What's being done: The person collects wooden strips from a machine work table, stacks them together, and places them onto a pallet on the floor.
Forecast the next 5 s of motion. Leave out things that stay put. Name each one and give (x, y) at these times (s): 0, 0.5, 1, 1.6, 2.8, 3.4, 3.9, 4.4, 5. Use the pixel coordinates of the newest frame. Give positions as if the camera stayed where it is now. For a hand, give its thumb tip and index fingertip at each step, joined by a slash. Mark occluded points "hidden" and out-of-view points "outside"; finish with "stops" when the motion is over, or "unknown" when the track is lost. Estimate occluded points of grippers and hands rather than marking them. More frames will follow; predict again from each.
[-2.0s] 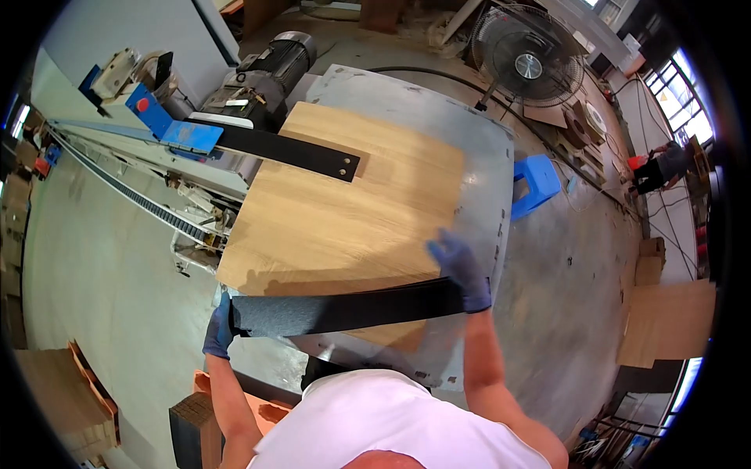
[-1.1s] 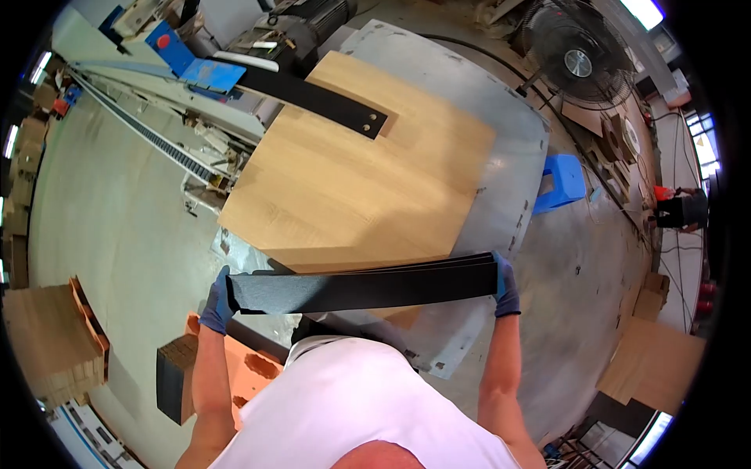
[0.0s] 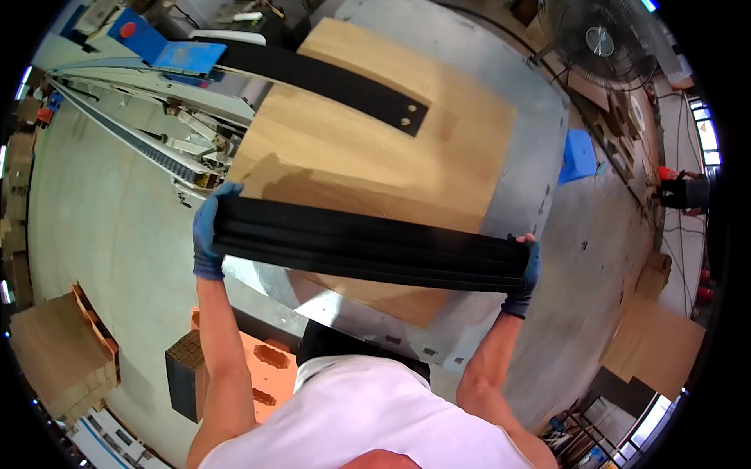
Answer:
stack of black wooden strips: (368, 247) (353, 234) (337, 238) (327, 290) (220, 404) (213, 406) (231, 391) (226, 389) (223, 391)
left hand: (214, 200)/(232, 188) (223, 185)/(246, 170) (227, 187)/(244, 173) (204, 270)/(213, 259) (213, 447)/(216, 441) (206, 439)/(209, 436) (218, 413)/(221, 410) (212, 411)/(213, 407) (211, 420)/(210, 416)
right hand: (533, 245)/(524, 236) (534, 257)/(521, 237) (523, 255)/(515, 240) (507, 265)/(497, 264) (193, 318)/(199, 321) (195, 342)/(198, 344) (225, 348)/(229, 350) (225, 354)/(230, 350) (229, 358)/(232, 352)

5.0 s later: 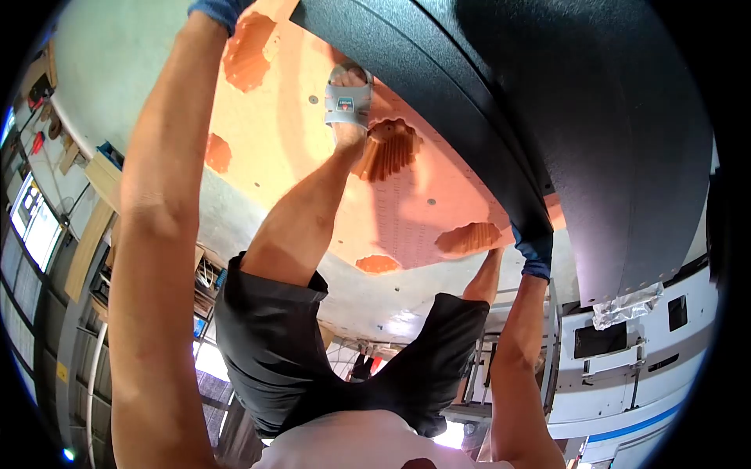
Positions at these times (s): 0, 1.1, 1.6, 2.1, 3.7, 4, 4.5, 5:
stack of black wooden strips: (452, 100) (488, 101) (488, 99) (501, 112) stops
left hand: outside outside outside (404, 114)/(396, 129) (413, 395)/(407, 395) (436, 406)/(434, 403) (516, 427)/(520, 417) (517, 435)/(527, 438)
right hand: (528, 216)/(528, 201) (548, 205)/(542, 189) (558, 215)/(555, 199) (549, 254)/(533, 246) (482, 402)/(480, 398) (484, 433)/(482, 427) (458, 435)/(458, 435) (454, 425)/(453, 426)

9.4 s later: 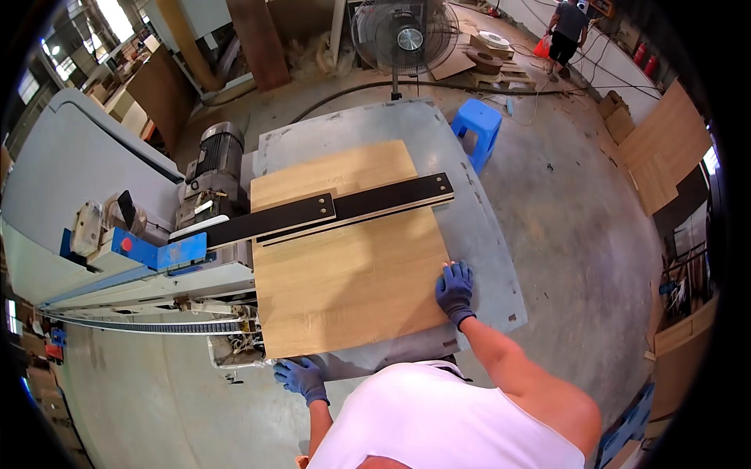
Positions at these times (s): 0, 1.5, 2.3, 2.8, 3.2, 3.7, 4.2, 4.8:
left hand: (304, 360)/(278, 360) (302, 360)/(279, 359) (302, 358)/(289, 362) (305, 357)/(297, 361) (305, 356)/(296, 362) (305, 359)/(282, 361) (303, 355)/(294, 362) (295, 347)/(288, 359)

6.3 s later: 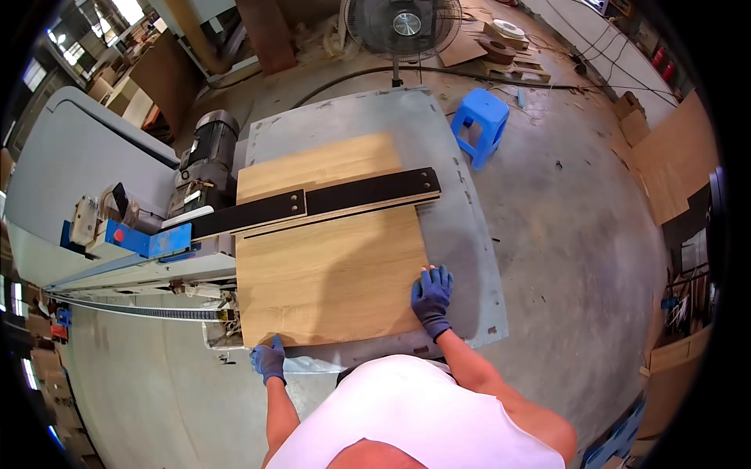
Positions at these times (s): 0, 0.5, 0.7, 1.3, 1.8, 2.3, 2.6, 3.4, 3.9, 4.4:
single black wooden strip with holes: hidden (249, 214) (249, 214) (249, 214) (249, 214) (249, 214) (249, 214) (412, 176) (347, 179) (286, 200)
right hand: (419, 284)/(425, 269) (419, 283)/(426, 269) (420, 283)/(427, 270) (420, 284)/(427, 270) (421, 284)/(428, 270) (420, 284)/(427, 270) (420, 283)/(426, 270) (379, 200)/(372, 165) (351, 199)/(335, 169) (265, 221)/(248, 200)

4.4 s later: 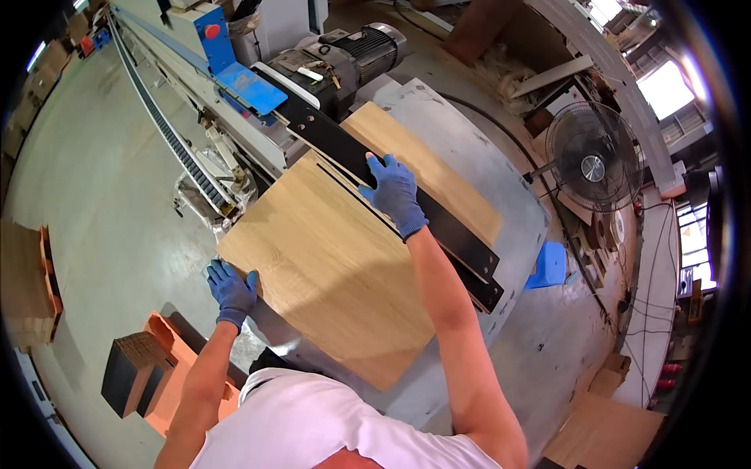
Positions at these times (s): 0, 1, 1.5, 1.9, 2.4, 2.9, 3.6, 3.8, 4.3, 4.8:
stack of black wooden strips with holes: (411, 234) (411, 234) (405, 211) (379, 266) (362, 353) (369, 347) (350, 374) (350, 372) (349, 309) (368, 281)
single black wooden strip with holes: (399, 193) (412, 212) (383, 190) hidden hidden hidden hidden hidden hidden hidden
left hand: (253, 274)/(221, 261) (251, 273)/(220, 260) (251, 273)/(220, 261) (234, 274)/(221, 262) (236, 326)/(255, 335) (243, 327)/(264, 336) (228, 350)/(240, 356) (223, 344)/(233, 350) (255, 239)/(271, 233) (242, 245)/(261, 239)
right hand: (363, 188)/(372, 153) (390, 225)/(399, 190) (395, 201)/(398, 201) (368, 276)/(369, 249) (357, 358)/(355, 328) (493, 309)/(481, 316) (470, 320)/(459, 325) (472, 321)/(460, 326) (478, 327)/(477, 320) (476, 327)/(477, 315)

